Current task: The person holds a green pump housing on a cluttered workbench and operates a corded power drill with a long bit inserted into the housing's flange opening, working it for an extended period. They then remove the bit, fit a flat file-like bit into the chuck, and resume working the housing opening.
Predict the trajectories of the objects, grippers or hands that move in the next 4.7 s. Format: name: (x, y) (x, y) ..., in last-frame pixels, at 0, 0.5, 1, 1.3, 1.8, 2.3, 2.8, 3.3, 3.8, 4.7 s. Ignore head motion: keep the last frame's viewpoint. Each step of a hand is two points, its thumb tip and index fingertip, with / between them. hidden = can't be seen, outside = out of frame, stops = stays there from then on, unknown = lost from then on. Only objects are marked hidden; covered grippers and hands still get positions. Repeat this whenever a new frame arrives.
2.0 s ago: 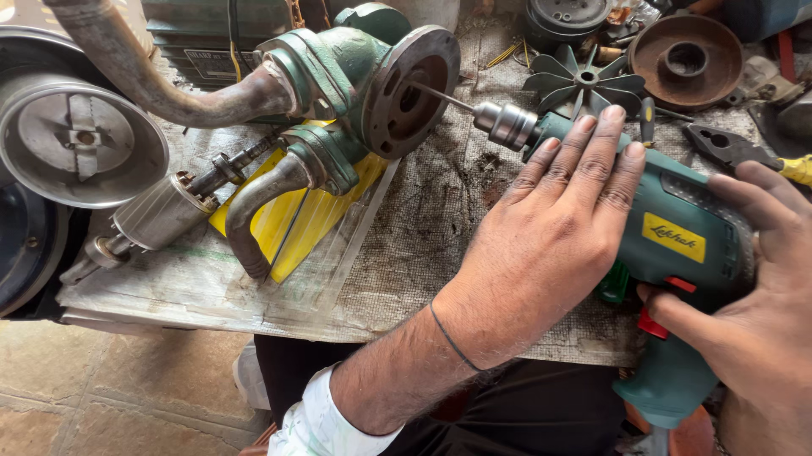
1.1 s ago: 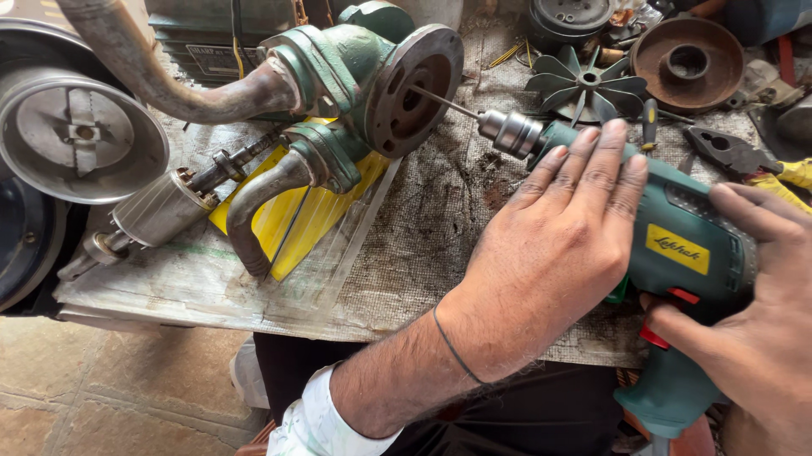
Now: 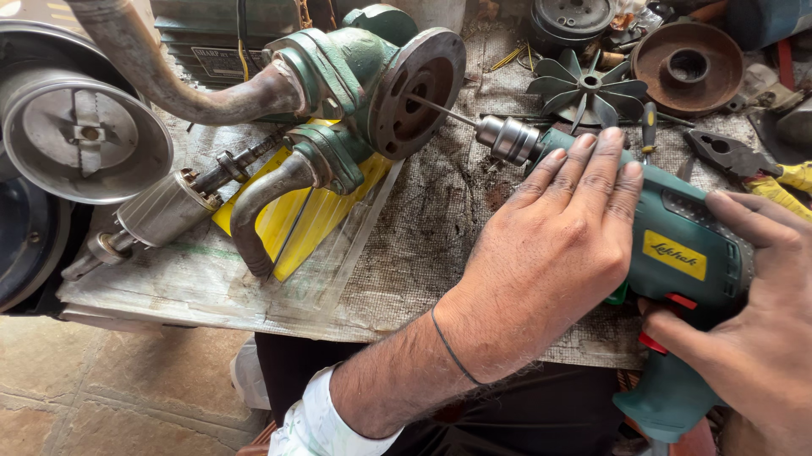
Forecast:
green corded power drill: (667, 252) (656, 251) (646, 241) (649, 244) (655, 249) (662, 265) (665, 264) (667, 263) (662, 262) (654, 257)
left hand: (597, 224)/(625, 155) (706, 192)/(616, 171) (687, 137)/(631, 162) (695, 137)/(630, 168) (601, 291)/(663, 160) (612, 251)/(655, 171) (616, 251)/(658, 171) (619, 252)/(661, 170) (613, 249)/(655, 169) (609, 245)/(651, 164)
right hand: (644, 306)/(725, 199) (641, 301)/(707, 199) (633, 301)/(699, 192) (629, 302)/(703, 198) (632, 308)/(704, 197) (641, 317)/(713, 211) (638, 321)/(715, 207) (639, 318)/(714, 207) (626, 338)/(708, 204) (629, 333)/(667, 215)

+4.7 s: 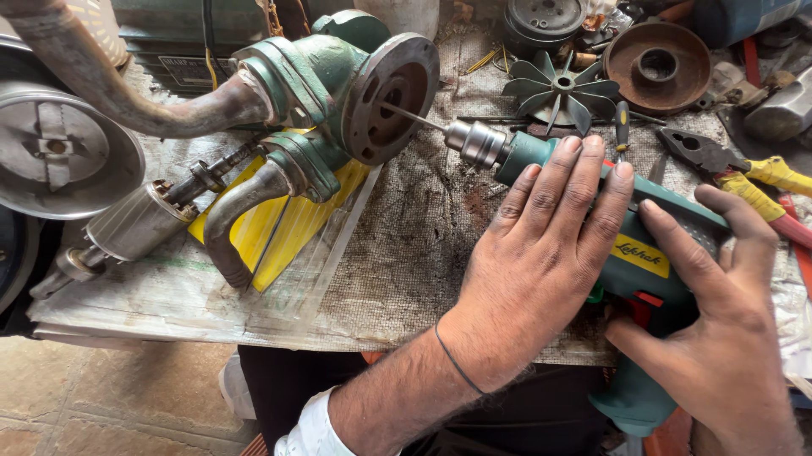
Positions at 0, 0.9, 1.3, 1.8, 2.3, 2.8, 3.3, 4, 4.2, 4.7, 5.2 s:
green corded power drill: (633, 253) (649, 253) (643, 255) (643, 257) (647, 255) stops
left hand: (589, 243)/(625, 163) (597, 242)/(648, 172) (594, 256)/(638, 177) (597, 253)/(637, 172) (605, 259)/(640, 177) (598, 259)/(640, 178) (601, 260)/(639, 176) (601, 246)/(651, 169) stops
right hand: (612, 329)/(644, 212) (621, 328)/(663, 216) (611, 329)/(653, 211) (609, 325)/(654, 213) (610, 325)/(660, 210) (618, 330)/(658, 208) (620, 331)/(659, 210) (611, 319)/(665, 206) stops

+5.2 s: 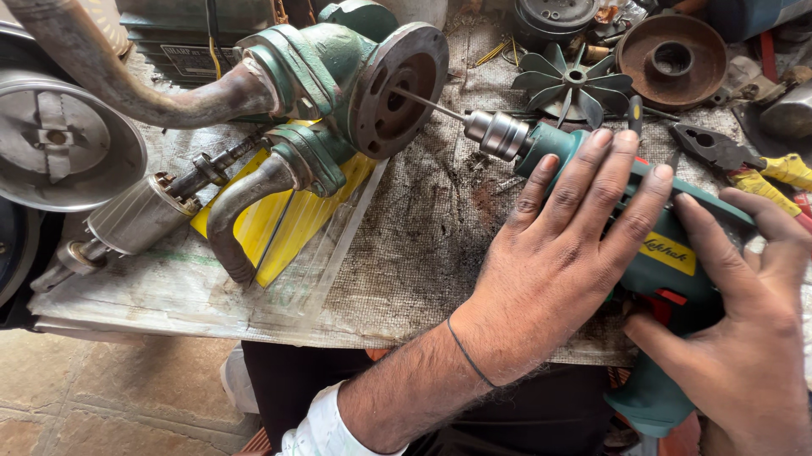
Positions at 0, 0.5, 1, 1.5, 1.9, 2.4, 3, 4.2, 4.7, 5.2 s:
left hand: (611, 244)/(663, 166) (623, 250)/(688, 185) stops
right hand: (620, 318)/(677, 203) (626, 319)/(683, 200) (631, 316)/(688, 201) (631, 314)/(689, 198) (638, 318)/(691, 199) stops

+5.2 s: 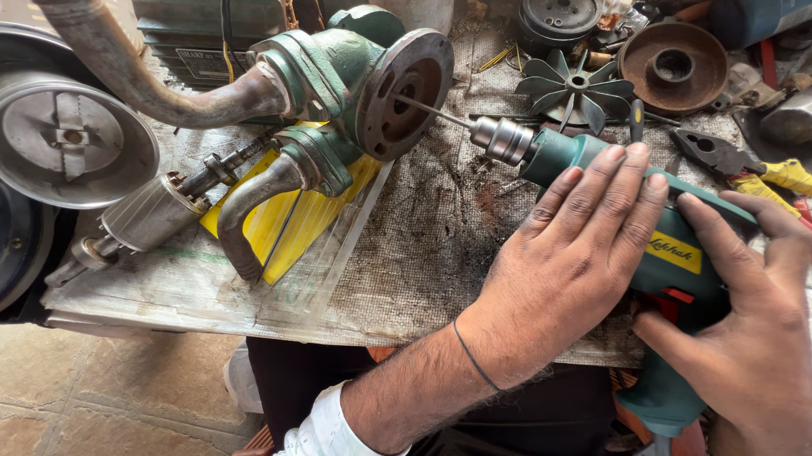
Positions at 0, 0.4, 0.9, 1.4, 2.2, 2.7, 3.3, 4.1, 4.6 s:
left hand: (619, 249)/(656, 173) (618, 250)/(655, 174) (621, 248)/(656, 173) (621, 250)/(659, 173) (577, 212)/(618, 136) (561, 221)/(609, 139) (565, 218)/(603, 138) (567, 219)/(605, 139) (566, 224)/(602, 139)
right hand: (639, 322)/(685, 202) (630, 318)/(685, 202) (639, 322)/(685, 202) (641, 324)/(688, 206) (644, 314)/(689, 201) (635, 310)/(688, 200) (634, 310)/(685, 200) (636, 308)/(686, 201) (622, 308)/(684, 201)

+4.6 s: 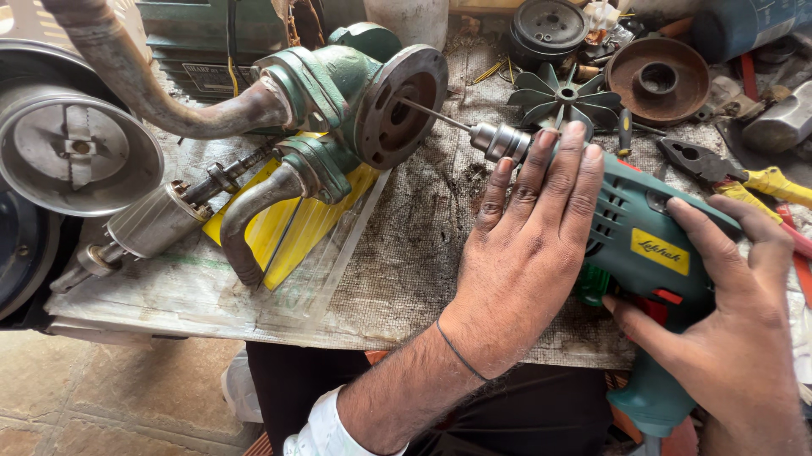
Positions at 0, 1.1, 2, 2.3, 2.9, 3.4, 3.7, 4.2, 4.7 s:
right hand: (615, 313)/(672, 207) (625, 308)/(674, 205) (635, 313)/(670, 205) stops

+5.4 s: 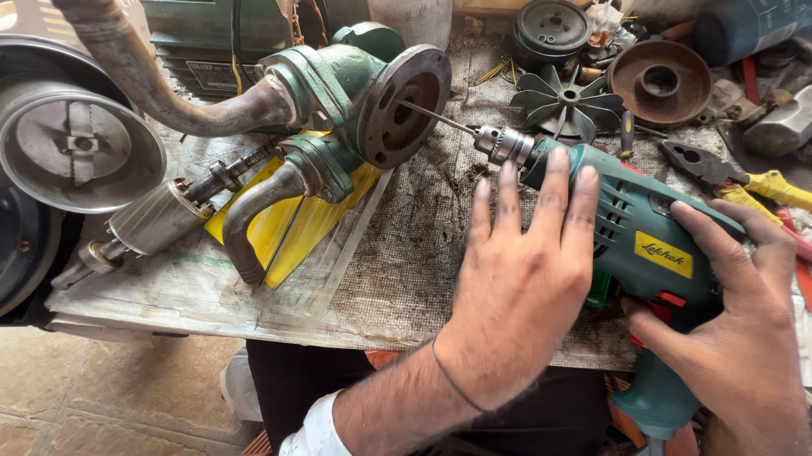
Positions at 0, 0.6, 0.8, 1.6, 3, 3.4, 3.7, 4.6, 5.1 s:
green corded power drill: (656, 252) (660, 250) (657, 251) (658, 252) (658, 253) (663, 259) (663, 260) stops
left hand: (566, 242)/(582, 166) (573, 243)/(587, 164) (574, 236)/(592, 150) (574, 240)/(585, 160) (583, 240)/(606, 163) (625, 267)/(670, 198) (624, 270)/(661, 201) (627, 271)/(663, 206) (634, 269)/(670, 198)

